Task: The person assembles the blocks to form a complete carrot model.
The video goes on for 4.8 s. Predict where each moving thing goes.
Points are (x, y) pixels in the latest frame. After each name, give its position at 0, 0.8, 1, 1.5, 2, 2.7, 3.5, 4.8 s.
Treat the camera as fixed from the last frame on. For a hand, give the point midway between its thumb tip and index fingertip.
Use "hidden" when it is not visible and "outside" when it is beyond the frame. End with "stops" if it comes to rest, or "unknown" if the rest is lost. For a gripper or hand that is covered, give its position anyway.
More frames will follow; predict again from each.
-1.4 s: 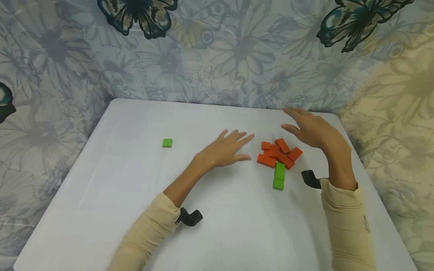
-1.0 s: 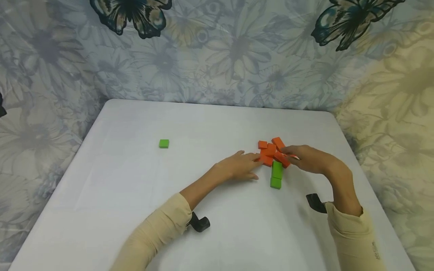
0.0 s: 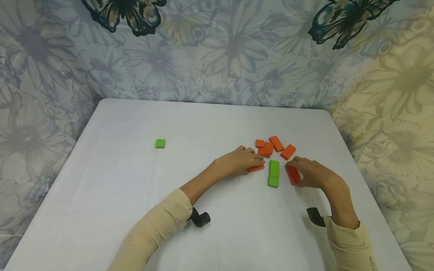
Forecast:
orange rectangular block: (255, 167) (220, 157) (207, 159) (205, 162) (206, 163) stops
orange rectangular block: (293, 175) (260, 156) (242, 155) (218, 162) stops
left hand: (263, 168) (231, 155) (219, 156) (217, 159) (217, 160) (217, 159) (218, 160) (216, 172)
right hand: (297, 180) (265, 158) (247, 156) (222, 163) (218, 164) (217, 165) (216, 165) (294, 158)

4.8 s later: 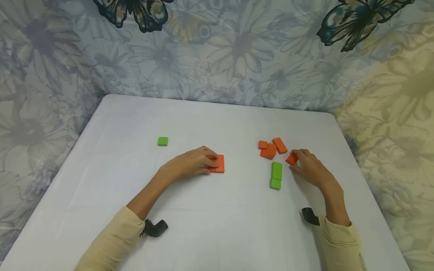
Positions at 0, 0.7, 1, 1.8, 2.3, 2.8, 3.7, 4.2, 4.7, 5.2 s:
orange rectangular block: (292, 158) (262, 155) (234, 163) (230, 163) stops
small orange square block: (263, 145) (263, 145) (263, 145) (263, 145) (256, 147) (249, 150) (224, 176) (218, 182) (216, 175) (216, 175)
right hand: (298, 160) (268, 157) (240, 164) (227, 163) (258, 147) (254, 152) (231, 179) (228, 192) (228, 189) (228, 186)

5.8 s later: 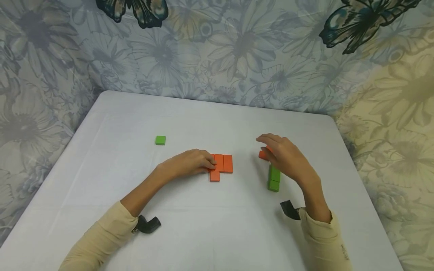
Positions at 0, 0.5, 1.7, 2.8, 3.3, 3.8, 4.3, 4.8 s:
small orange square block: hidden hidden (278, 153) (229, 174) (224, 176) stops
right hand: (267, 147) (279, 152) (284, 156) (235, 177) (228, 178) (230, 177) (267, 149) (285, 152)

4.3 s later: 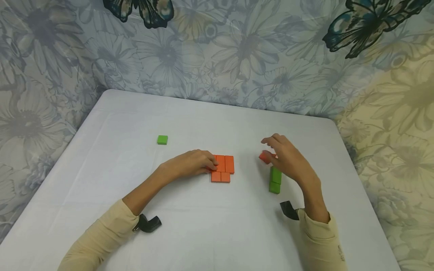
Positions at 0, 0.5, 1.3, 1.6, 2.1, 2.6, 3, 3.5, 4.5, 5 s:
orange rectangular block: (281, 148) (280, 148) (283, 153) (284, 153) (274, 152) (237, 176) (223, 187) stops
right hand: (269, 151) (287, 154) (289, 157) (294, 158) (284, 160) (249, 181) (234, 191) (230, 192) (228, 189) (227, 190)

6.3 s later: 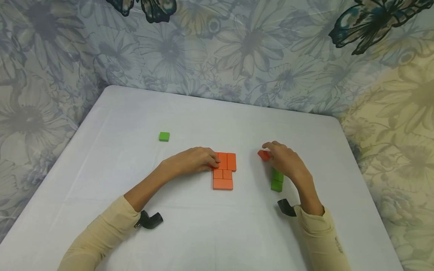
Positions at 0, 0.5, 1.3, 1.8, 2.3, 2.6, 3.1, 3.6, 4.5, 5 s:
orange triangular block: (264, 155) (264, 155) (245, 171) (226, 190) (222, 191) stops
green rectangular block: (277, 175) (277, 175) (277, 175) (277, 175) (277, 175) (277, 175) (277, 175) (278, 172) (268, 156) (234, 144)
right hand: (274, 154) (273, 157) (251, 175) (231, 192) (228, 193) (228, 193) (231, 186) (279, 176) (273, 158) (244, 146)

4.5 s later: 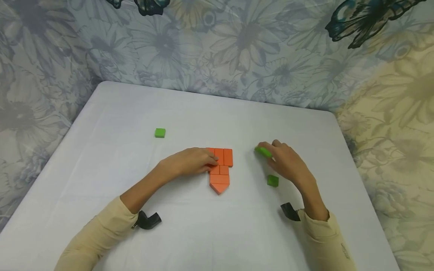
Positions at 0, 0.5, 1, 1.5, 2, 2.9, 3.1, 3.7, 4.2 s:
green rectangular block: (264, 151) (230, 140) (220, 142) stops
small green square block: (273, 181) (273, 181) (273, 181) (273, 181) (273, 181) (273, 181) (273, 181) (274, 176) (253, 147)
right hand: (270, 154) (240, 142) (229, 143) (228, 143) (228, 144) (260, 163) (273, 180) (279, 181) (259, 149)

